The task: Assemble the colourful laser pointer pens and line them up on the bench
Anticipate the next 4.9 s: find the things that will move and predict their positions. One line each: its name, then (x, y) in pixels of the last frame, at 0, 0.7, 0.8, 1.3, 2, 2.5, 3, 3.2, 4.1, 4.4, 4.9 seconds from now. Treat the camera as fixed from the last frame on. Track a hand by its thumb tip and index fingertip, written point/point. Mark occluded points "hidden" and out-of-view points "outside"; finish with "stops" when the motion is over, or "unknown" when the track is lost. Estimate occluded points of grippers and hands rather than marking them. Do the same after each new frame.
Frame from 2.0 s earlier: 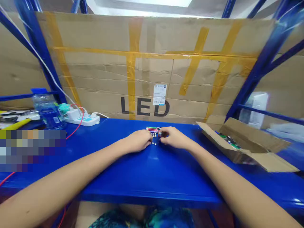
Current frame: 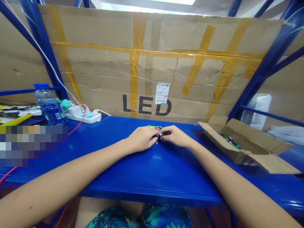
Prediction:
blue laser pointer pen: (161, 134) (160, 134) (160, 133) (150, 126) (154, 123) (154, 126) (154, 126) (155, 126) (155, 129) stops
left hand: (156, 138)/(157, 138) (157, 135)/(161, 135) (157, 136)/(161, 136) (150, 122)/(151, 121) (150, 124)/(153, 121) (153, 128)/(154, 128) (154, 128)/(156, 124) (153, 125)/(155, 126) (154, 131)/(153, 133) (157, 132)/(155, 133) (154, 130)/(152, 136)
right hand: (163, 139)/(157, 138) (161, 139)/(156, 138) (160, 139)/(156, 138) (153, 138)/(151, 136) (158, 123)/(158, 124) (155, 127)/(157, 128) (155, 127)/(160, 129) (155, 126)/(159, 128) (156, 132)/(161, 133) (156, 131)/(160, 132) (153, 130)/(158, 131)

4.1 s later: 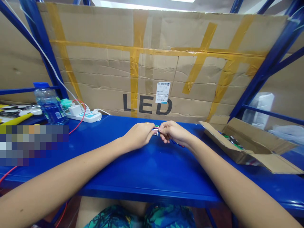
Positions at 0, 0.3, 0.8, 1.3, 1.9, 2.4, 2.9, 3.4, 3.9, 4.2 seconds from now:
right hand: (158, 132)/(162, 133) (157, 130)/(162, 131) (155, 129)/(159, 130) (155, 127)/(160, 129) (155, 127)/(159, 130) (155, 128)/(162, 131) (155, 126)/(161, 130) (155, 127)/(161, 131) (155, 127)/(161, 132) (156, 124)/(160, 128)

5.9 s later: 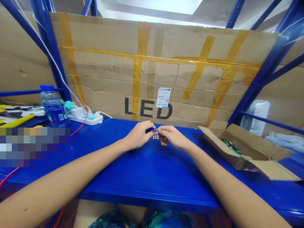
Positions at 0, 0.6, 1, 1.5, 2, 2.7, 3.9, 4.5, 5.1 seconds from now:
blue laser pointer pen: (153, 130) (155, 132) (157, 132) (155, 127) (154, 132) stops
left hand: (155, 132)/(156, 133) (156, 133)/(156, 132) (157, 135)/(156, 132) (150, 129)/(151, 126) (154, 127)/(152, 131) (154, 121)/(155, 126) (138, 109)/(151, 121) stops
right hand: (156, 130)/(159, 136) (159, 131)/(155, 133) (159, 129)/(153, 132) (165, 128)/(161, 126) (156, 135)/(158, 139) (155, 134)/(156, 136) (156, 139)/(154, 141) (156, 138)/(154, 140) (157, 136)/(155, 140)

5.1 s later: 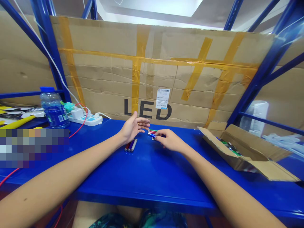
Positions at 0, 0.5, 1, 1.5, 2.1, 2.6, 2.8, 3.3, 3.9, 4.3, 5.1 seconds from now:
blue laser pointer pen: (153, 135) (153, 135) (156, 131) (161, 124) (154, 132) (154, 133) (154, 133) (155, 134) (156, 135) (154, 125) (155, 128)
left hand: (137, 110)/(150, 122) (137, 110)/(150, 122) (137, 110)/(150, 122) (137, 110)/(150, 121) (137, 110)/(151, 121) (137, 109)/(152, 119) (137, 109)/(152, 119) (137, 110)/(153, 120) (153, 136)/(154, 135) (150, 124)/(151, 124) (150, 126)/(151, 127)
right hand: (156, 137)/(154, 141) (156, 137)/(154, 141) (158, 132)/(158, 136) (160, 126)/(161, 127) (154, 135)/(152, 137) (155, 136)/(153, 139) (155, 137)/(154, 140) (154, 135)/(154, 140) (155, 138)/(151, 136) (164, 126)/(159, 127) (164, 128)/(161, 128)

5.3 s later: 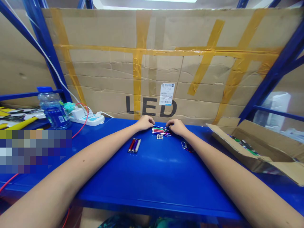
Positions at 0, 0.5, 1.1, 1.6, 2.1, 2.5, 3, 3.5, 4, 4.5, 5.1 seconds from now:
silver laser pointer pen: (138, 146) (138, 146) (138, 146) (138, 146) (141, 146) (146, 145) (168, 127) (172, 130) (172, 131) (171, 133) (170, 135)
left hand: (153, 125)/(155, 125) (155, 125)/(156, 126) (154, 123)/(155, 124) (141, 137)/(142, 140) (141, 137)/(142, 139) (138, 137)/(139, 136) (148, 131)/(151, 129) (156, 147)/(161, 145) (155, 135)/(160, 136) (159, 136)/(159, 139) (159, 137)/(156, 139)
right hand: (171, 127)/(166, 127) (167, 126)/(160, 126) (166, 126)/(160, 125) (145, 147)/(135, 147) (140, 145)/(143, 147) (143, 149)/(146, 150) (168, 131)/(166, 124) (172, 135)/(168, 130) (172, 135)/(168, 131) (173, 139)/(168, 137) (172, 140)/(167, 138)

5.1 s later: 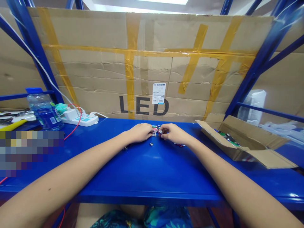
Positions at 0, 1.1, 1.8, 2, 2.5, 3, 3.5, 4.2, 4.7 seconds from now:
left hand: (152, 134)/(150, 136) (145, 136)/(145, 137) (155, 132)/(158, 133) (149, 133)/(150, 134) (148, 139)/(148, 139) (158, 134)/(158, 134) (144, 138)/(146, 138) (148, 138)/(148, 137) (155, 133)/(156, 133)
right hand: (164, 136)/(160, 134) (162, 137)/(159, 136) (160, 138)/(157, 137) (160, 138)/(156, 137) (159, 139)/(155, 138) stops

